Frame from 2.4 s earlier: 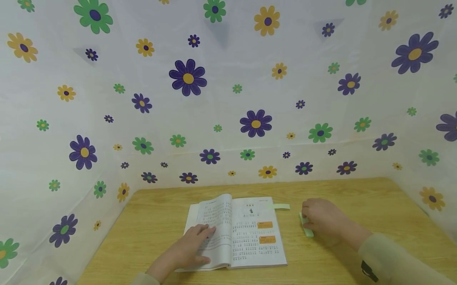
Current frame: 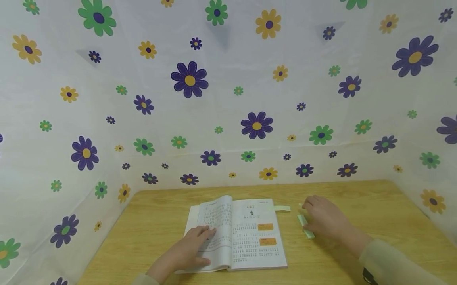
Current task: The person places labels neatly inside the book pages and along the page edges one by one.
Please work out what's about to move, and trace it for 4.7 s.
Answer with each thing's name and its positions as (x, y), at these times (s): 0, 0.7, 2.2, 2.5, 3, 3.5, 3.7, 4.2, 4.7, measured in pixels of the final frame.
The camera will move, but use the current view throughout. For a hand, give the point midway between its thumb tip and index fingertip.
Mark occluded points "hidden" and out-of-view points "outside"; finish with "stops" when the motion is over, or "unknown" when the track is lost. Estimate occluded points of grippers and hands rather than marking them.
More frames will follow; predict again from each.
pale green sticky label: (301, 209) (300, 210) (297, 216) (296, 216) (294, 216) (289, 214) (288, 214) (286, 214) (283, 215)
right hand: (292, 215) (291, 213) (289, 208) (288, 207) (285, 207) (282, 208) (281, 208) (278, 209) (276, 210)

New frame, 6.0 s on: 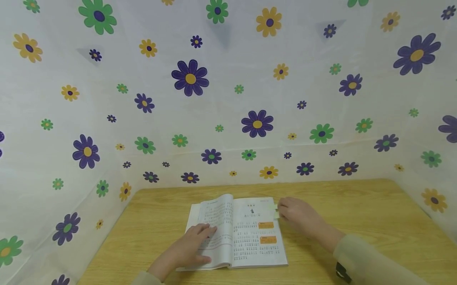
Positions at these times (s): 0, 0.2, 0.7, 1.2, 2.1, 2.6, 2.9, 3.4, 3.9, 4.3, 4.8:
right hand: (271, 210) (270, 209) (266, 207) (265, 208) (266, 212) (265, 213) stops

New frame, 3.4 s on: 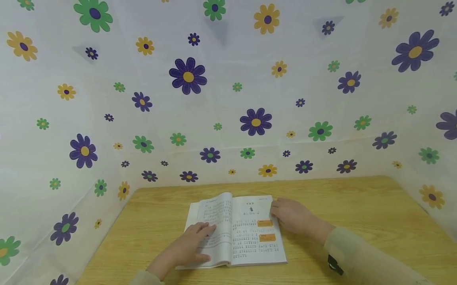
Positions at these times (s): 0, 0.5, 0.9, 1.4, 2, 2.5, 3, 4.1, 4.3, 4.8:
pale green sticky label: (271, 215) (271, 215) hidden hidden hidden hidden hidden (279, 214) (280, 214) (283, 215)
right hand: (263, 211) (263, 211) (261, 211) (261, 213) (263, 217) (264, 217) (266, 219) (274, 221) (276, 221) (282, 220)

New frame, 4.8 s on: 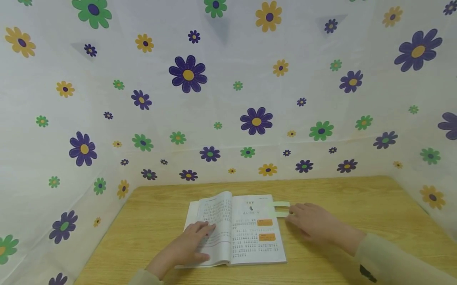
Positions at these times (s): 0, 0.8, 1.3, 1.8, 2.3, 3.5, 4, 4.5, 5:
right hand: (282, 219) (288, 216) (291, 213) (290, 216) stops

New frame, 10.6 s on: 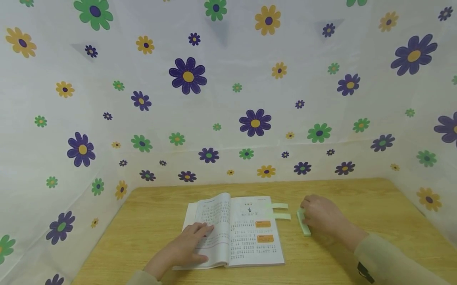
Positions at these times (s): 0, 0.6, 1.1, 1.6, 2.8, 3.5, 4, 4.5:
pale green sticky label: (301, 213) (301, 211) (301, 212) (300, 213) (300, 216) (297, 216) (295, 216) (290, 217)

